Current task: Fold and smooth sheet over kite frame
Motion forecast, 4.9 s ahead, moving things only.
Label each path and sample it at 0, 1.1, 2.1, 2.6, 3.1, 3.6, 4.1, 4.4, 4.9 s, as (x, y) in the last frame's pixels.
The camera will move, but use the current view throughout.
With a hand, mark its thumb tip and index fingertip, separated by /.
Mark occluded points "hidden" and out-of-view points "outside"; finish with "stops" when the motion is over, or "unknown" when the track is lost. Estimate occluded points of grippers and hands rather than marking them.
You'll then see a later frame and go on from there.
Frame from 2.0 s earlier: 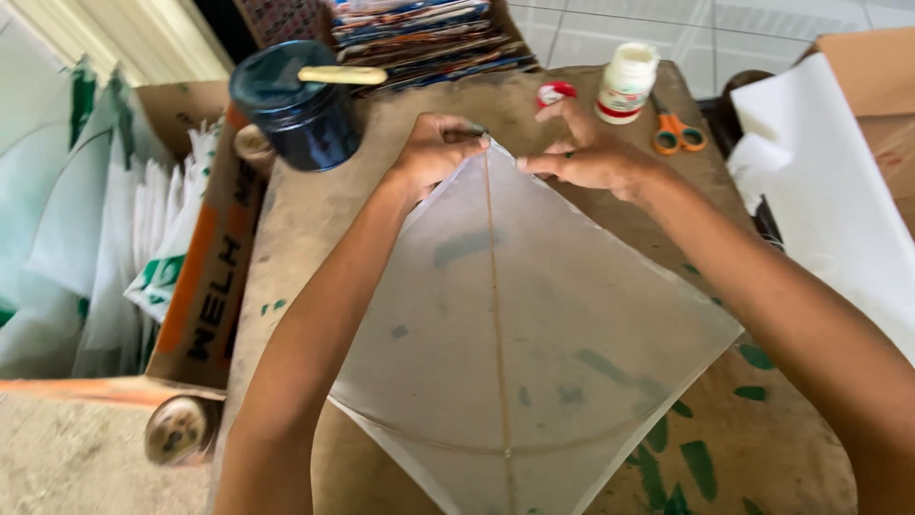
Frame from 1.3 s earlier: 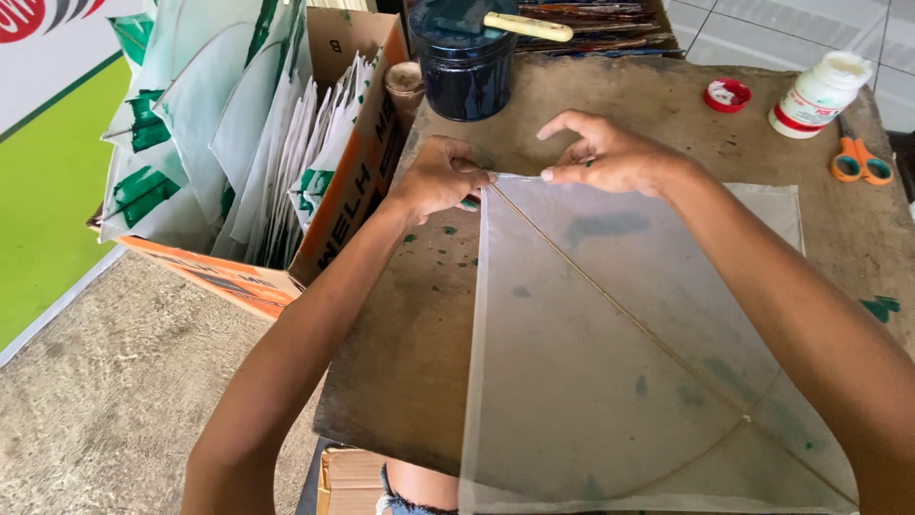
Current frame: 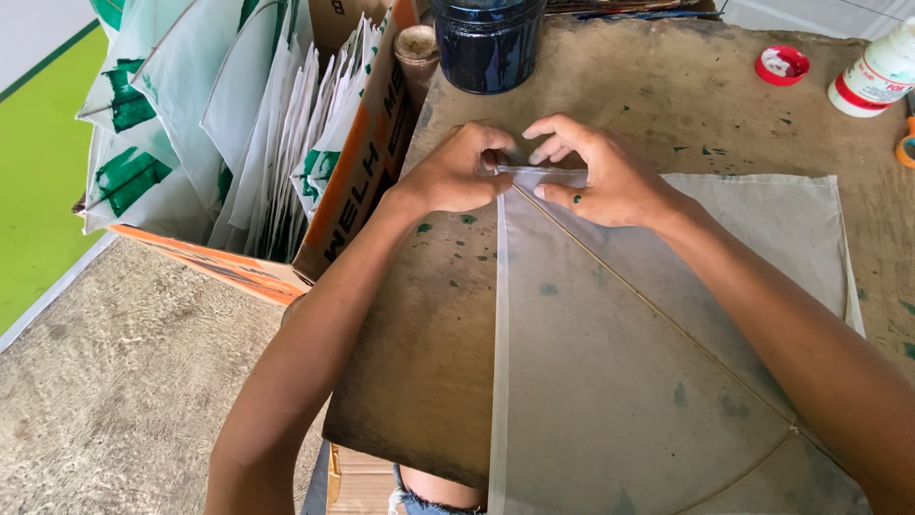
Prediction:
left hand: (516, 185)/(526, 167) (517, 183)/(527, 168) (512, 187)/(522, 178) (489, 186)/(512, 195) (481, 196)/(505, 197) (479, 187)/(497, 197) (480, 190)/(512, 188) (484, 191)/(514, 193) (500, 198)/(531, 173)
right hand: (542, 194)/(524, 135) (558, 167)/(543, 137) (568, 197)/(550, 148) (570, 200)/(550, 156) stops

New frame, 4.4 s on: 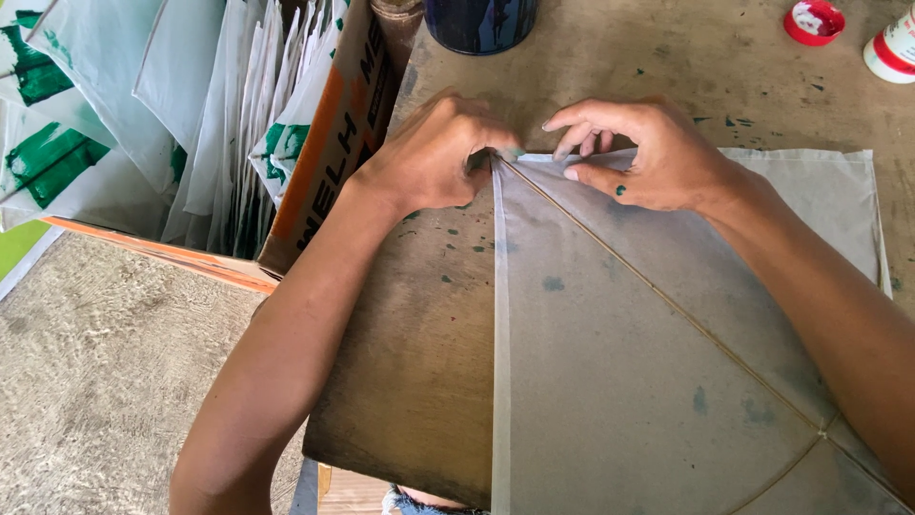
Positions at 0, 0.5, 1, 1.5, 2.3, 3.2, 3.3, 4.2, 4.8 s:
white translucent kite with bamboo frame: (691, 338) (689, 338) (688, 337) (686, 337) (690, 339) (671, 349) (668, 347) (665, 355) (666, 356)
left hand: (476, 163)/(510, 166) (494, 171)/(528, 142) (499, 174)/(522, 167) (500, 177)/(528, 166) (493, 175)/(530, 151) (659, 184)/(655, 143) (676, 175)/(672, 160) (717, 169)/(680, 174) (719, 174)/(687, 170)
right hand: (575, 174)/(549, 130) (571, 173)/(551, 127) (577, 170)/(548, 128) (576, 172)/(547, 129) (632, 116)/(611, 71) (744, 221)/(740, 134) (730, 220)/(729, 137) (716, 229)/(719, 138) (717, 229)/(743, 131)

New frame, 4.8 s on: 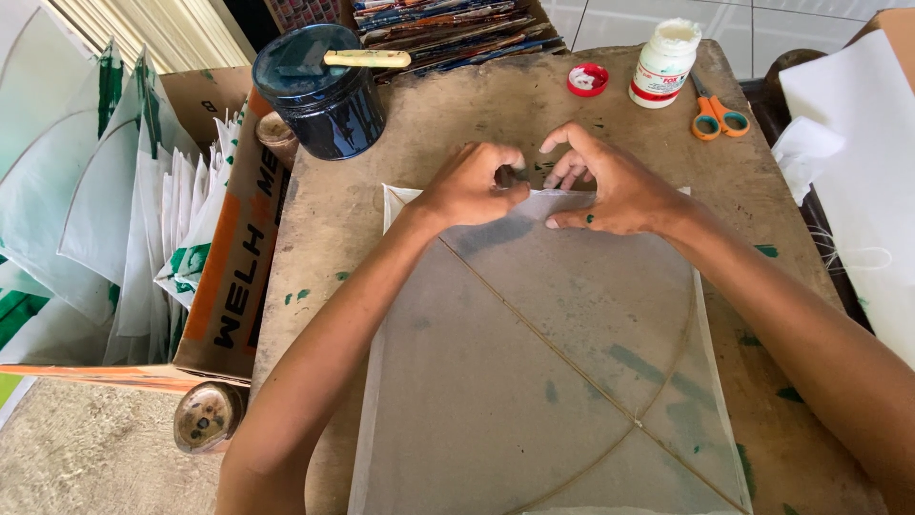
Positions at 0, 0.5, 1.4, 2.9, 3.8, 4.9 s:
left hand: (537, 188)/(518, 191) (536, 187)/(522, 190) (525, 204)/(526, 185) (578, 188)/(583, 191) (561, 199)/(576, 185) (543, 164)/(543, 154)
right hand: (551, 228)/(544, 154) (552, 229)/(546, 154) (558, 225)/(551, 150) (612, 205)/(591, 153) (628, 215)/(606, 160) (656, 174)/(635, 140)

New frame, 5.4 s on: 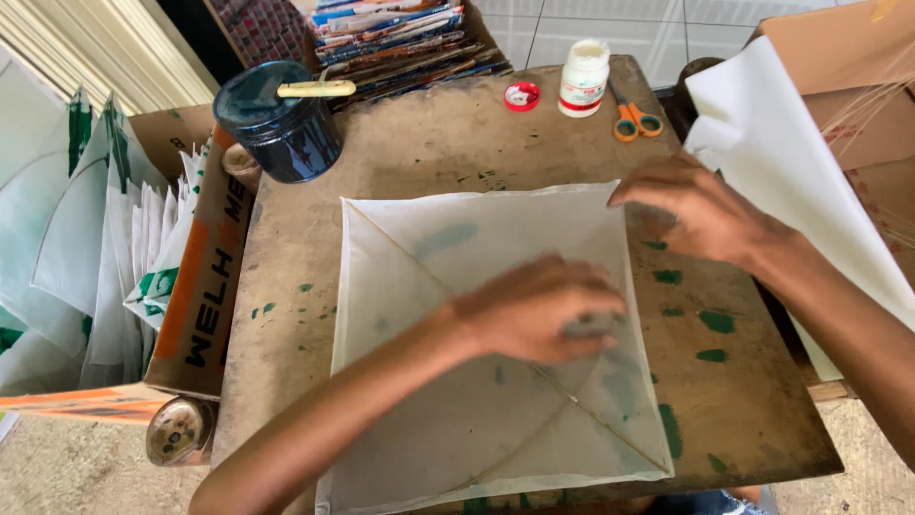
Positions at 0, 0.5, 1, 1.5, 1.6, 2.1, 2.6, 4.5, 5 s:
white translucent kite with bamboo frame: (490, 326) (477, 320) (479, 324) (450, 331) (451, 325) (458, 297) (442, 277) (430, 141) (442, 140)
left hand: (611, 342)/(625, 320) (614, 339)/(622, 346) (610, 329)/(628, 336) (568, 333)/(610, 354) (565, 343)/(595, 363) (585, 472)/(556, 401) (542, 375)/(551, 372) unknown
right hand: (639, 227)/(615, 209) (615, 225)/(606, 234) (599, 235)/(592, 251) (571, 227)/(567, 239) (569, 225)/(564, 231) (563, 221)/(564, 224) (551, 219)/(550, 202) (541, 202)/(529, 194) (552, 196)/(539, 191)

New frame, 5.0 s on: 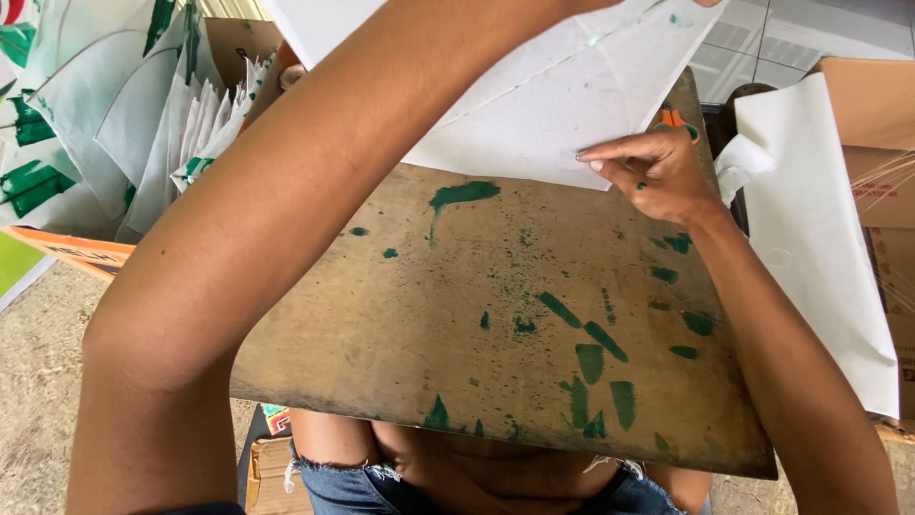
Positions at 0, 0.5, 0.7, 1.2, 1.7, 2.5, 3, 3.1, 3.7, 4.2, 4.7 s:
white translucent kite with bamboo frame: (508, 79) (495, 37) (498, 32) (512, 65) (514, 75) (511, 70) (518, 72) (518, 72) (524, 81) (522, 72) (521, 70)
right hand: (592, 166)/(581, 156) (596, 164)/(585, 163) (596, 166)/(590, 166) (610, 178)/(607, 175) (611, 179)/(609, 175) (602, 177)/(600, 173) (609, 188)/(607, 180) (611, 190)/(606, 183) (651, 70)/(678, 44) (643, 48)/(671, 28) (659, 45)/(673, 14)

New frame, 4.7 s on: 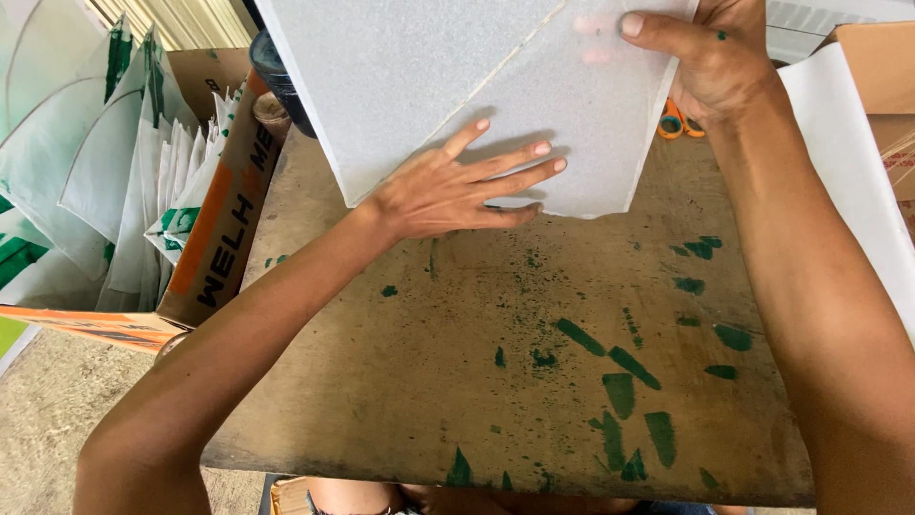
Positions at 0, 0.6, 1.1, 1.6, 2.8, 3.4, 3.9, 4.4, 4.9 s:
white translucent kite with bamboo frame: (486, 72) (479, 64) (490, 69) (477, 80) (472, 106) (472, 118) (474, 133) (466, 162) (467, 186)
left hand: (464, 192)/(541, 210) (519, 189)/(579, 185) (494, 218)/(543, 198) (448, 238)/(502, 187) (460, 268)/(517, 242) (453, 293)/(522, 244) (448, 306)/(522, 249) (453, 329)/(520, 263) (459, 350)/(520, 282)
right hand: (624, 32)/outside (621, 35)/outside (629, 62)/(633, 23) (630, 49)/(636, 10) (610, 66)/(612, 24) (613, 74)/(617, 36) (602, 99)/(603, 61) (583, 124)/(582, 93) (571, 150)/(568, 120)

